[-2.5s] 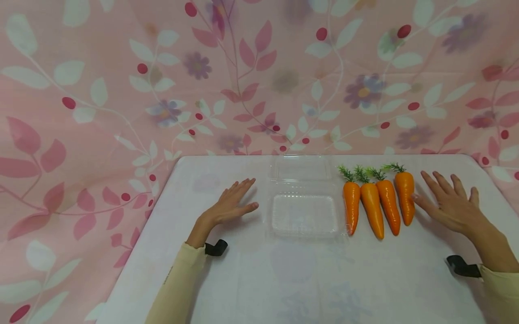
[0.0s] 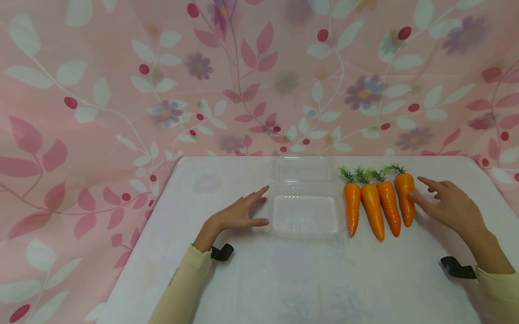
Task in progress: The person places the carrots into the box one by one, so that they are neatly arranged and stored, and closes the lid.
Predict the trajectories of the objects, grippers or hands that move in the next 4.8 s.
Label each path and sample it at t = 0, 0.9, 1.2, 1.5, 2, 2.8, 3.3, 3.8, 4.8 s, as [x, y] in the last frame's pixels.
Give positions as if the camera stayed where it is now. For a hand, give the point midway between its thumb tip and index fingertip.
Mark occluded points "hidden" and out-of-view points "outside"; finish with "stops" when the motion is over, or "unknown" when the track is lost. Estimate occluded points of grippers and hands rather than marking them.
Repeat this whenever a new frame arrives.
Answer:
orange carrot with green top: [406, 197] [406, 197] [406, 197] [406, 197] [410, 198] [410, 198] [414, 193] [420, 188] [395, 185]
right hand: [415, 190] [413, 194] [413, 196] [413, 198] [416, 198] [416, 198] [421, 194] [427, 188] [399, 184]

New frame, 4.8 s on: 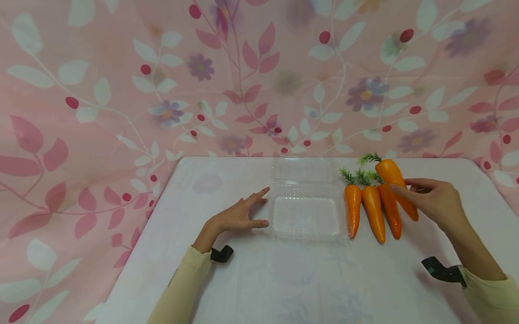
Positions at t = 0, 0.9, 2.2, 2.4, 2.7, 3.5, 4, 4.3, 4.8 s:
orange carrot with green top: [397, 187] [373, 190] [341, 194] [337, 194] [332, 195] [316, 203] [310, 209] stops
right hand: [400, 186] [376, 191] [343, 196] [338, 196] [332, 197] [313, 205] [307, 212] stops

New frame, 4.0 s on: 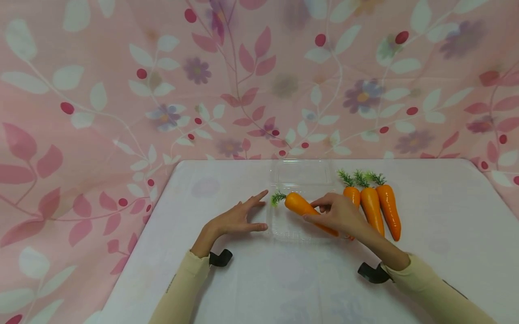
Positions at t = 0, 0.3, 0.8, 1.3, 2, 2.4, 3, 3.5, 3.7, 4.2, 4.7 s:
orange carrot with green top: [308, 212] [307, 215] [308, 214] [307, 216] [306, 223] [306, 229] stops
right hand: [305, 215] [305, 220] [304, 218] [304, 221] [303, 228] [302, 230] [309, 224] [327, 212] [335, 208] [360, 200] [380, 195]

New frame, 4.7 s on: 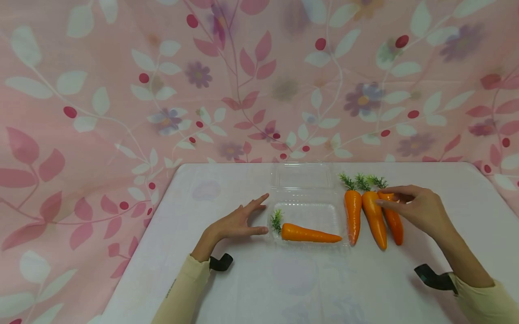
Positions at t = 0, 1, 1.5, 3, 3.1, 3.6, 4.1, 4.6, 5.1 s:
orange carrot with green top: [392, 217] [392, 217] [392, 217] [397, 210] [398, 209] [397, 205] [391, 202] [386, 200] [377, 199]
right hand: [381, 199] [390, 201] [394, 204] [400, 208] [401, 207] [399, 202] [394, 199] [389, 198] [379, 196]

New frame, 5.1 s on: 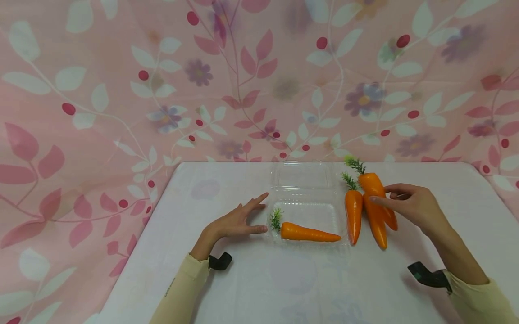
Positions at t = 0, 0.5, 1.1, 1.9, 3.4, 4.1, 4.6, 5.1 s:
orange carrot with green top: [378, 199] [367, 199] [354, 196] [335, 194] [315, 208] [310, 215] [309, 218] [309, 219]
right hand: [378, 196] [367, 196] [354, 195] [333, 195] [310, 210] [305, 216] [304, 221] [303, 223]

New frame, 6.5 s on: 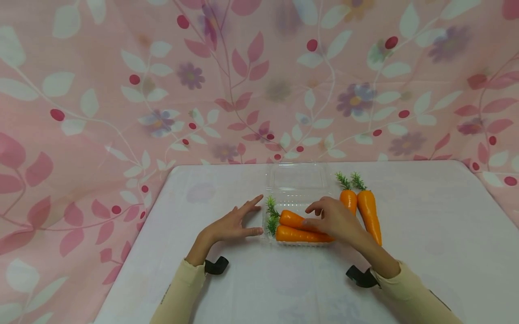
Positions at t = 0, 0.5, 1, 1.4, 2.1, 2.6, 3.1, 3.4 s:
right hand: [303, 221] [313, 215] [322, 212] [330, 208] [343, 205] [352, 207] [361, 209] [365, 210]

